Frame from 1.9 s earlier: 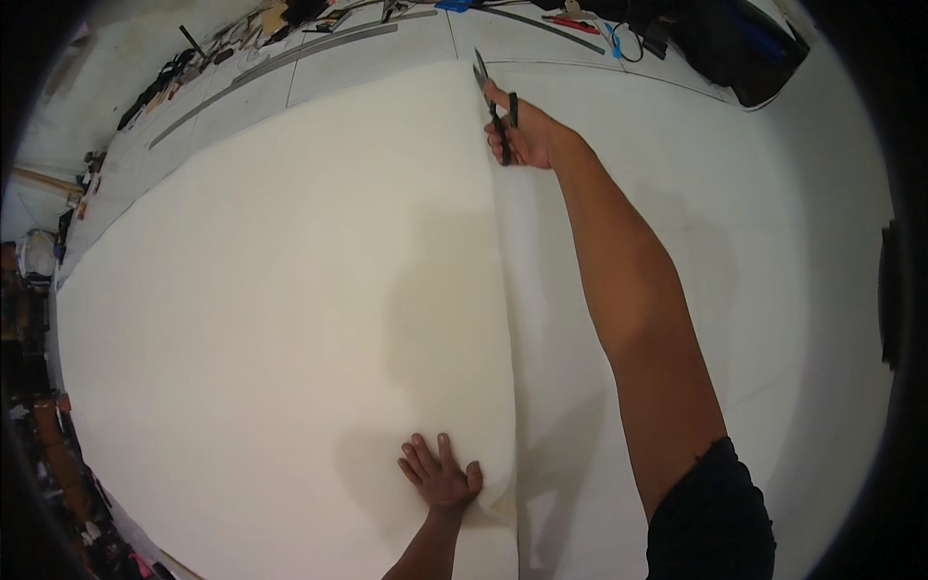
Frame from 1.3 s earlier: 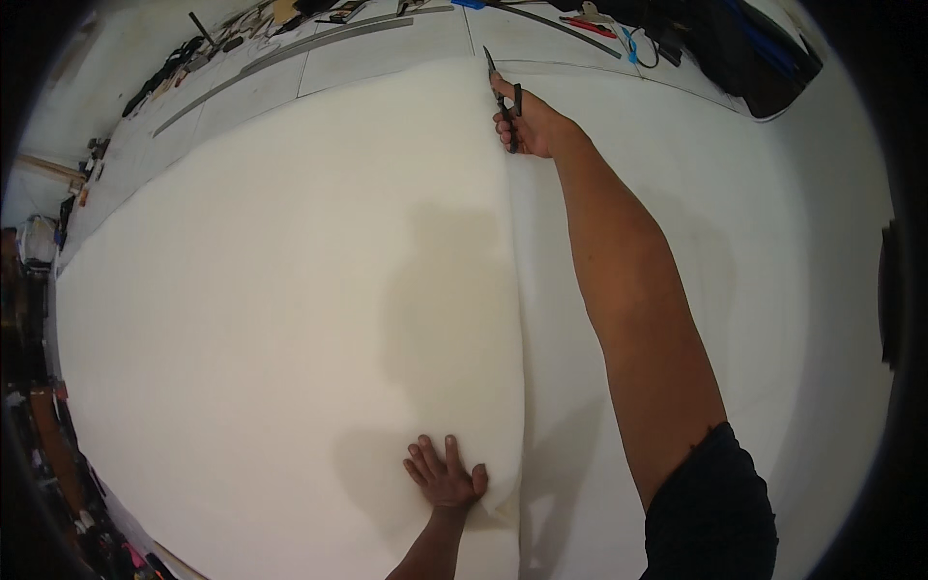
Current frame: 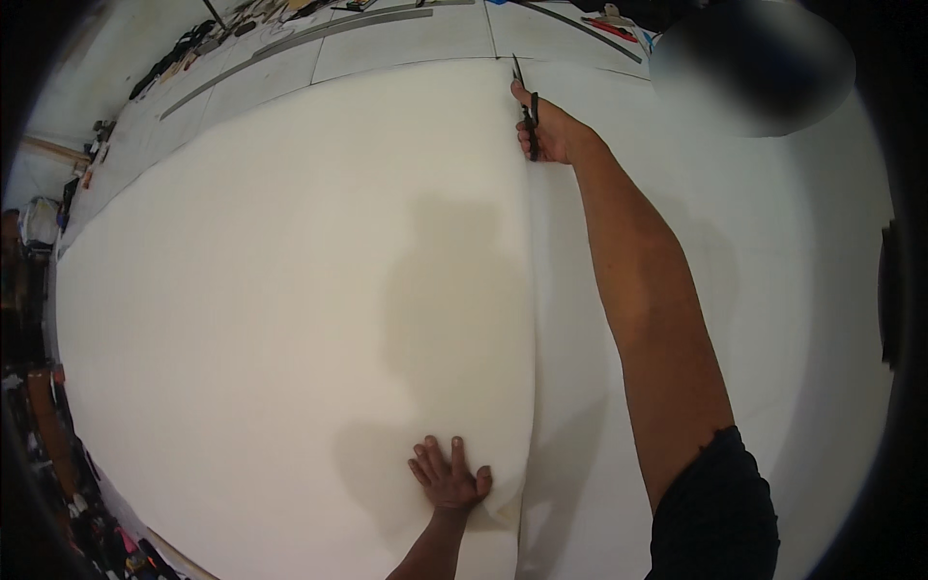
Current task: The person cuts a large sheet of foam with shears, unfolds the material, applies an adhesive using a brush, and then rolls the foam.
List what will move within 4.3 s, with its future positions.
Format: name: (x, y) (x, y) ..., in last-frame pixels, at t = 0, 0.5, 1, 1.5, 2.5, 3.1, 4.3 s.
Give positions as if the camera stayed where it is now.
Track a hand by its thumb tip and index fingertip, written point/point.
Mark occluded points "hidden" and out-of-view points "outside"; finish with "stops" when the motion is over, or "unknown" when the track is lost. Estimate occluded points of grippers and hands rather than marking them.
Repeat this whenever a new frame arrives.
black shears: (528, 113) (543, 134) (533, 125) (530, 126) (523, 91) (649, 529) outside
left hand: (483, 465)/(454, 440) (484, 467)/(455, 442) (484, 466)/(453, 440) (482, 464)/(447, 437) (482, 467)/(449, 441) (494, 454)/(464, 423) outside
right hand: (512, 83)/(522, 124) (542, 109)/(545, 155) (532, 102)/(535, 150) (519, 101)/(532, 148) (505, 98)/(512, 123) (613, 541)/(651, 527) outside

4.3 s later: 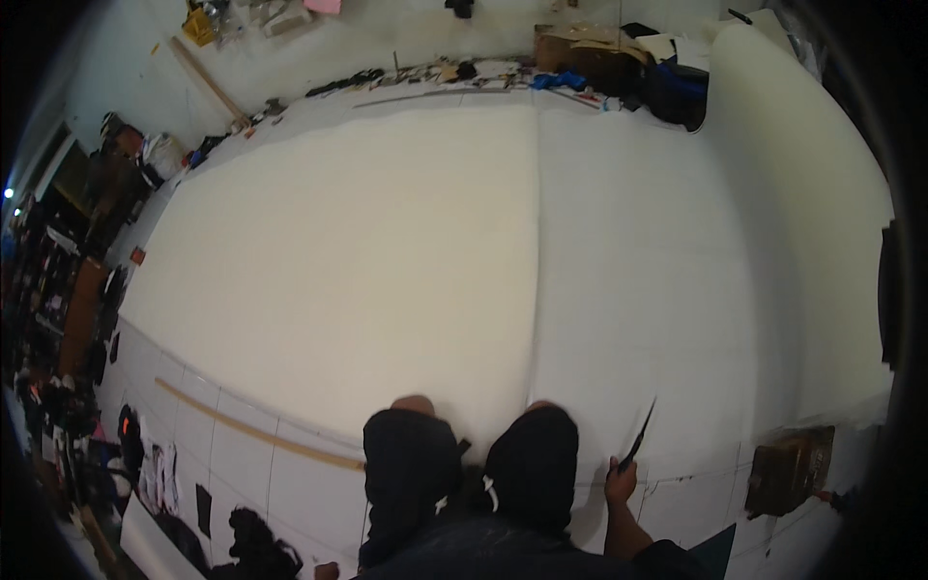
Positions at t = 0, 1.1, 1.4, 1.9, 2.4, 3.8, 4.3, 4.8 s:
black shears: (637, 442) hidden hidden hidden hidden (621, 510) stops
left hand: (340, 539)/(337, 537) (339, 445)/(345, 448) (352, 425)/(352, 435) (348, 429)/(347, 437) (355, 430)/(355, 435) (359, 484)/(356, 483) (352, 464)/(330, 452) (359, 458)/(341, 444)
right hand: (612, 460)/(621, 465) (601, 459)/(611, 452) (480, 460)/(478, 445) (487, 465)/(487, 462) (491, 464)/(492, 456) (479, 456)/(492, 441) (481, 451)/(494, 436) (494, 452)/(509, 437)

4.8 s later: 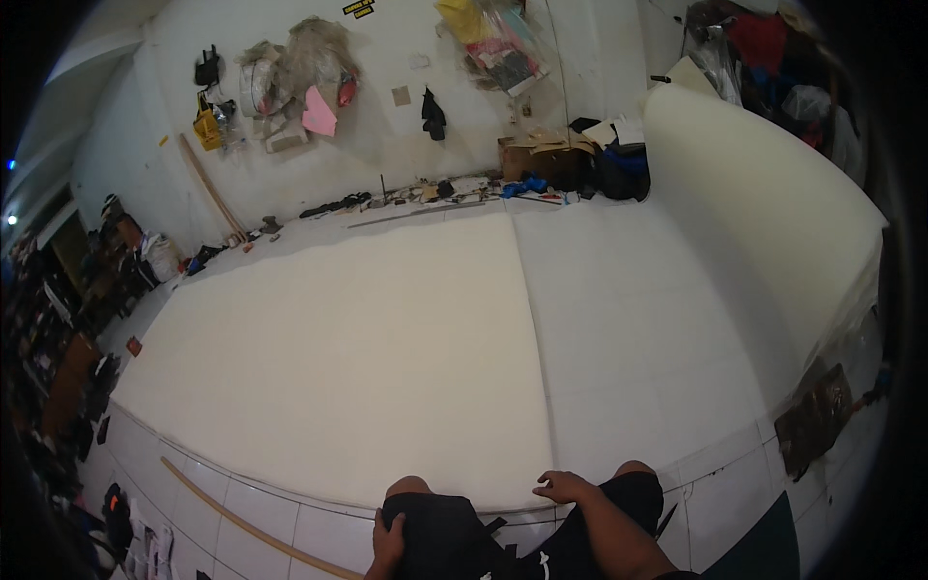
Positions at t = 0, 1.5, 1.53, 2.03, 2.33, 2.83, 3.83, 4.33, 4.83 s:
left hand: (402, 516)/(379, 511) (493, 428)/(495, 422) (494, 429)/(496, 423) (491, 431)/(489, 430) (493, 433)/(490, 432) (499, 437)/(499, 439) (508, 441)/(508, 447) (513, 445)/(513, 450) (529, 446)/(522, 448)
right hand: (533, 493)/(543, 482) (512, 463)/(517, 452) (512, 463)/(517, 454) (507, 469)/(504, 467) (505, 470)/(502, 469) (509, 474)/(504, 475) (508, 475)/(503, 476) (509, 482)/(505, 477) (520, 483)/(519, 472)

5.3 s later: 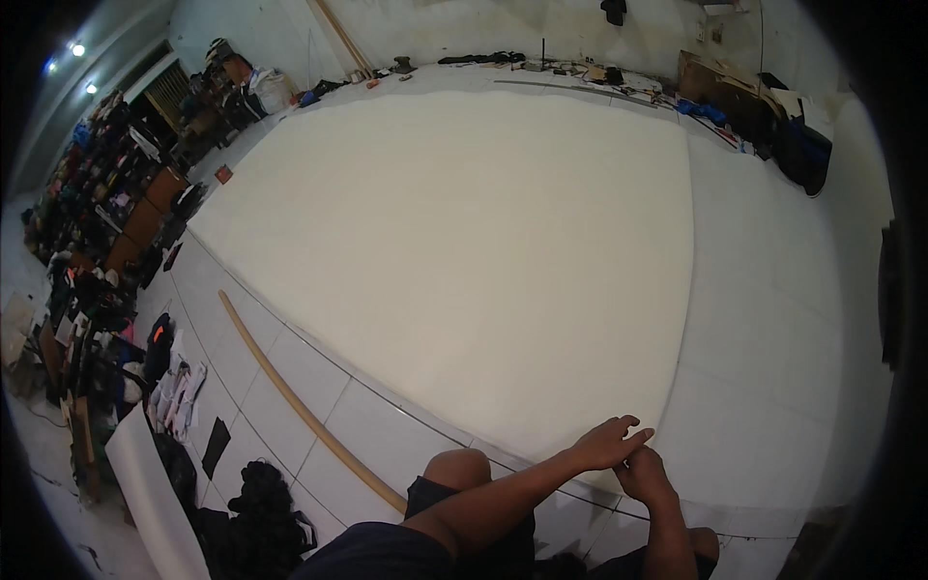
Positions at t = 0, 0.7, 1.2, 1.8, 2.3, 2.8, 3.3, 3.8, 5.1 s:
left hand: (649, 432)/(632, 423) (646, 437)/(629, 427) (641, 438)/(625, 425) (644, 441)/(627, 427) (641, 441)/(626, 426) (636, 439)/(621, 424) stops
right hand: (614, 464)/(617, 455) (608, 469)/(613, 457) (603, 471)/(605, 460) (606, 472)/(606, 460) (603, 469)/(604, 460) (602, 462)/(604, 445) (600, 464)/(601, 450) (600, 464)/(602, 455) (595, 463)/(595, 457)

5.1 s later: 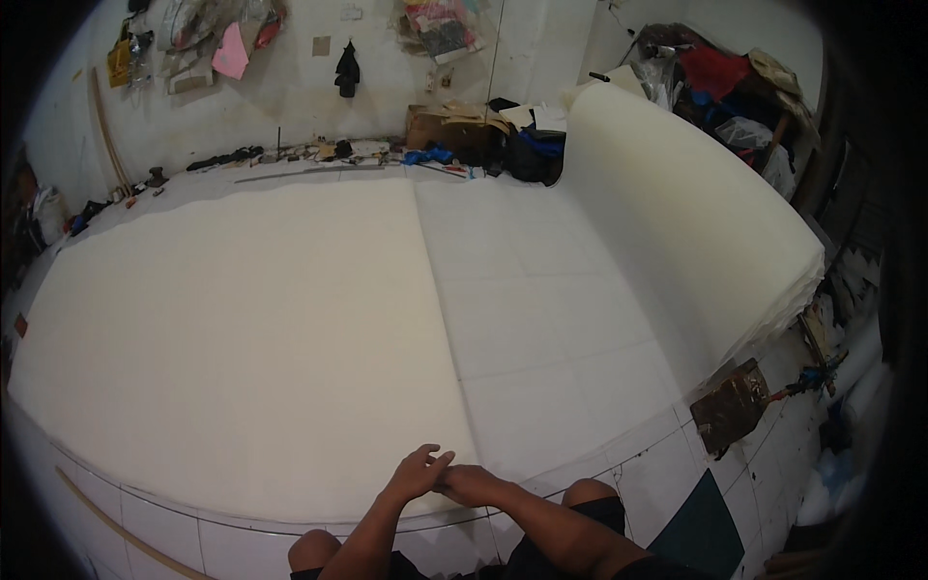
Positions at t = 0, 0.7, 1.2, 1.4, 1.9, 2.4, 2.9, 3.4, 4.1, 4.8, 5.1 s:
left hand: (451, 456)/(435, 449) (458, 462)/(439, 455) (455, 466)/(436, 455) (457, 464)/(439, 455) (457, 464)/(439, 456) (462, 459)/(444, 451) (460, 456)/(443, 449) (460, 461)/(443, 452) (452, 452)/(437, 446) (448, 447)/(433, 442) (436, 449)/(424, 420)
right hand: (436, 489)/(433, 486) (440, 492)/(433, 487) (440, 499)/(436, 490) (441, 497)/(437, 486) (441, 496)/(436, 488) (445, 490)/(443, 482) (446, 490)/(444, 482) (446, 491)/(442, 483) (447, 483)/(446, 479) (449, 479)/(446, 477) (454, 452)/(455, 446)

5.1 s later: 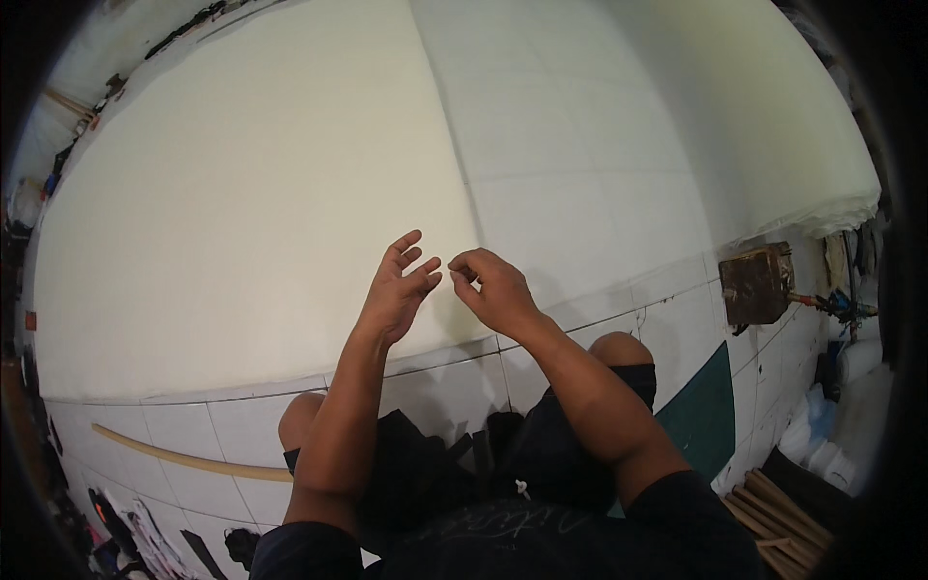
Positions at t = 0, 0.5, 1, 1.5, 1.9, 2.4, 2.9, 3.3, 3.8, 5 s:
left hand: (434, 274)/(419, 236) (435, 274)/(414, 230) (428, 280)/(413, 230) (432, 283)/(422, 233) (430, 294)/(430, 246) (428, 294)/(419, 248) (428, 296)/(422, 250) (429, 300)/(420, 254) (428, 302)/(423, 257) (419, 299)/(414, 253)
right hand: (457, 277)/(457, 269) (449, 281)/(447, 275) (445, 285)/(443, 278) (445, 284)/(443, 281) (444, 302)/(447, 299) (443, 302)/(445, 299) (444, 306)/(446, 303) (451, 310)/(420, 295) (450, 311)/(422, 299) (437, 301)/(415, 292)

